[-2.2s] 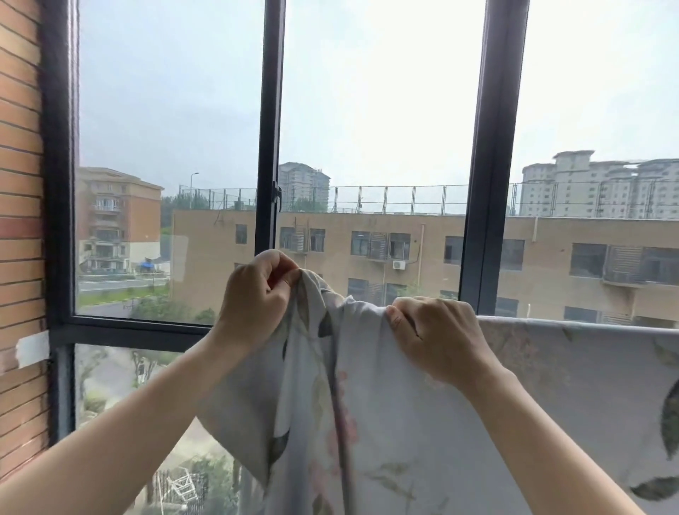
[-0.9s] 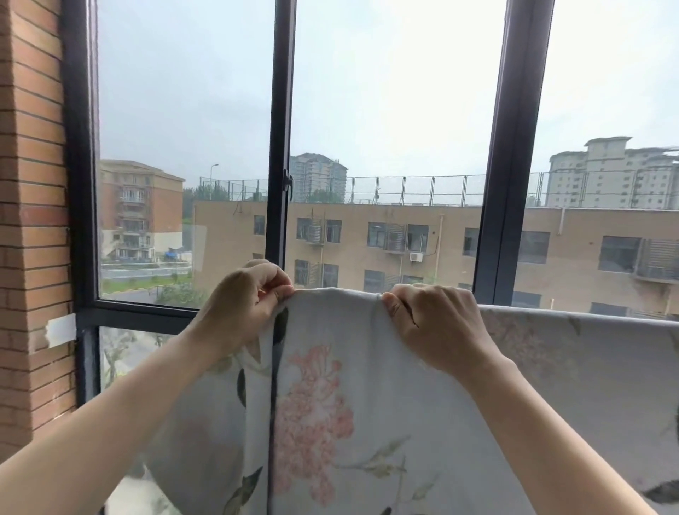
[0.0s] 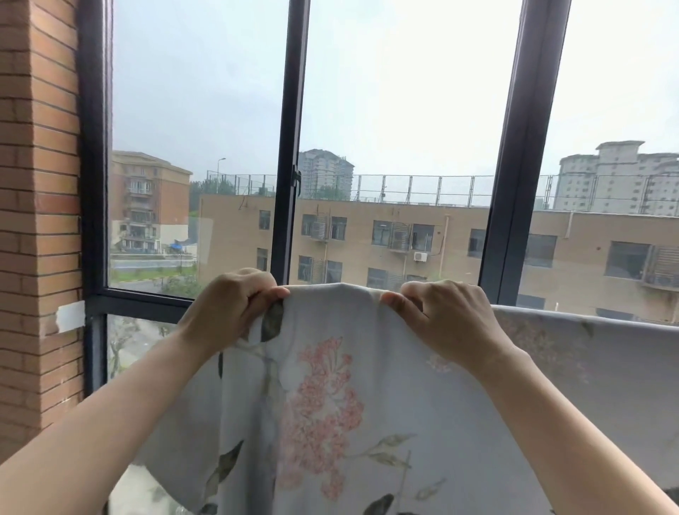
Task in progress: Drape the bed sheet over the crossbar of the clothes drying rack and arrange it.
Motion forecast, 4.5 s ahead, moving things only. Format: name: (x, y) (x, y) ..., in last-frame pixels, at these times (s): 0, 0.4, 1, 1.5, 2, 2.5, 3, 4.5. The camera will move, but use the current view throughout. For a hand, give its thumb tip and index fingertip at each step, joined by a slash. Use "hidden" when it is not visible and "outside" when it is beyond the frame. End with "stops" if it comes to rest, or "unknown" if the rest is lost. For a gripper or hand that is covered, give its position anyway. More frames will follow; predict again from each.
floral bed sheet: (435, 414) (433, 416) (470, 450) (521, 483) outside outside outside outside
left hand: (286, 285)/(267, 304) (269, 292)/(245, 314) (243, 338)/(220, 341) (177, 380)/(175, 370) (104, 358)/(83, 356) (117, 307)/(115, 302) (91, 267)/(95, 276) (15, 424)/(23, 417)
right hand: (387, 290)/(412, 309) (366, 294)/(414, 313) (372, 273)/(381, 286) (267, 355)/(305, 315) (155, 394)/(217, 362) (22, 468)/(98, 443) outside/(38, 422) outside

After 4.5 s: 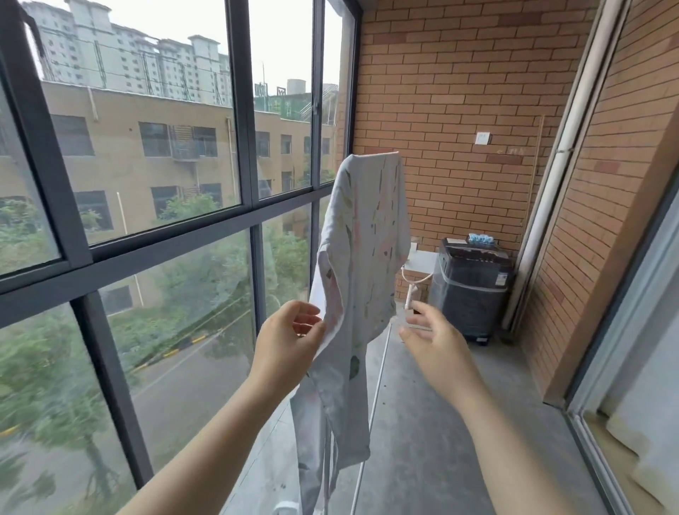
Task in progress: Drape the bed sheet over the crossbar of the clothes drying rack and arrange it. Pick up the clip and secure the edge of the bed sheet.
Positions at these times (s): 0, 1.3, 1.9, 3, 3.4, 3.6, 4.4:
left hand: (321, 323)/(320, 315) (501, 307)/(501, 304) (490, 266)/(490, 264) (486, 225)/(487, 224) (489, 217)/(489, 217) (484, 215)/(484, 215) (481, 217)/(481, 216)
right hand: (400, 324)/(409, 300) (544, 315)/(540, 309) (515, 267)/(512, 263) (503, 226)/(500, 225) (504, 219)/(502, 218) stops

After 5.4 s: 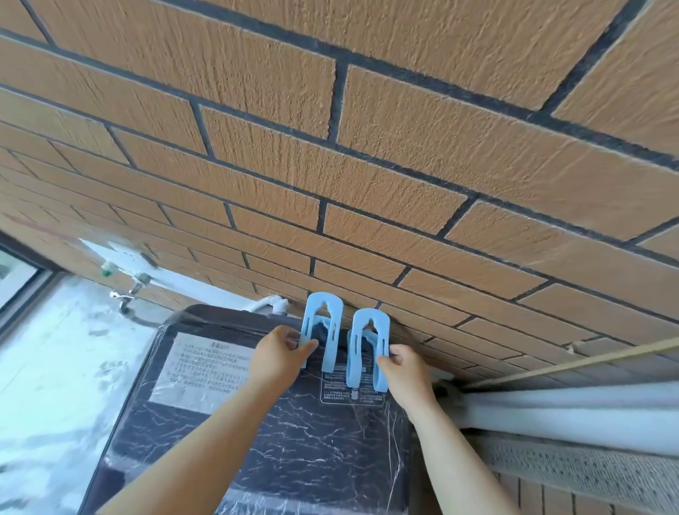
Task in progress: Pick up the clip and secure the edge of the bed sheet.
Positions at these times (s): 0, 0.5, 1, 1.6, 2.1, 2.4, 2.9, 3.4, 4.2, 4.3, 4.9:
large light blue clip: (321, 329) (310, 362) (286, 427) (286, 453) (273, 447) (260, 433) (207, 493) outside hidden hidden hidden
large light blue clip: (368, 346) (353, 382) (350, 437) (348, 443) (360, 452) (355, 457) (338, 474) outside hidden hidden hidden
left hand: (314, 338)/(297, 334) (291, 378)/(284, 372) (277, 439)/(251, 431) (303, 404)/(275, 426) (295, 430)/(265, 398) (271, 429)/(240, 382) (223, 492)/(175, 418) unknown
right hand: (379, 355)/(375, 356) (359, 390)/(368, 388) (358, 448)/(372, 433) (361, 418)/(375, 440) (353, 439)/(374, 416) (337, 448)/(374, 403) (319, 494)/(350, 402) outside unknown

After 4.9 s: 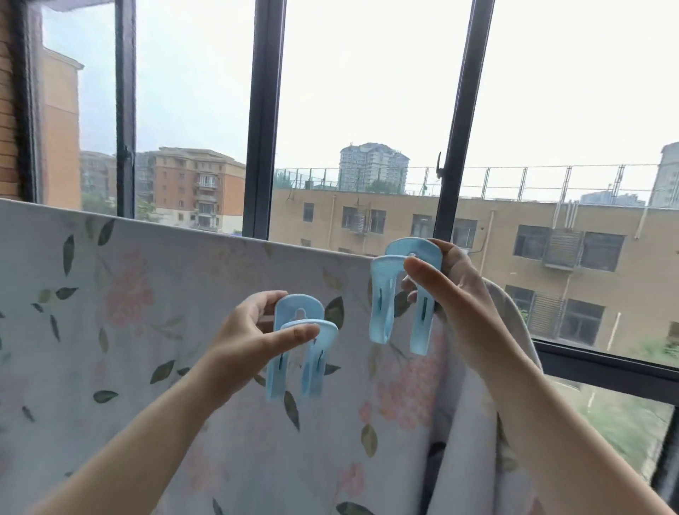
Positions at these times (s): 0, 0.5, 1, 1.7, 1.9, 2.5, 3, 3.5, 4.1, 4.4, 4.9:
large light blue clip: (299, 345) (314, 284) (318, 283) (320, 283) (321, 284) (313, 349) (8, 401) outside outside outside outside
large light blue clip: (404, 294) (389, 223) (392, 219) (390, 248) (390, 247) (392, 246) (392, 246) hidden hidden hidden hidden
left hand: (314, 331)/(292, 293) (325, 274)/(322, 248) (327, 278)/(324, 248) (329, 273)/(325, 248) (332, 271)/(325, 246) (326, 342)/(307, 308) outside/(30, 338) outside outside outside outside
right hand: (409, 266)/(409, 244) (391, 190)/(394, 187) (405, 180)/(409, 185) (395, 217)/(396, 217) (395, 219)/(398, 211) (378, 300)/(383, 306) (138, 336)/(135, 341) outside outside outside outside

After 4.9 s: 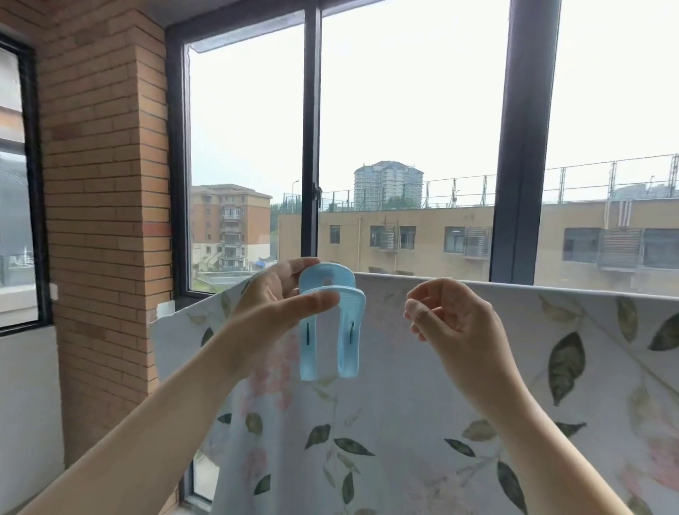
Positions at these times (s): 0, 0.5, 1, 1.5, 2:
large light blue clip: (330, 317) (334, 246) (326, 227) (340, 257) (336, 255)
left hand: (334, 302)/(325, 265) (330, 220)/(334, 206) (318, 201)/(325, 189) (336, 229)/(345, 222) (335, 231)/(345, 224)
right hand: (409, 305)/(409, 307) (354, 246)/(370, 226) (375, 255)/(379, 244) (392, 273)/(377, 255) (387, 272)/(373, 256)

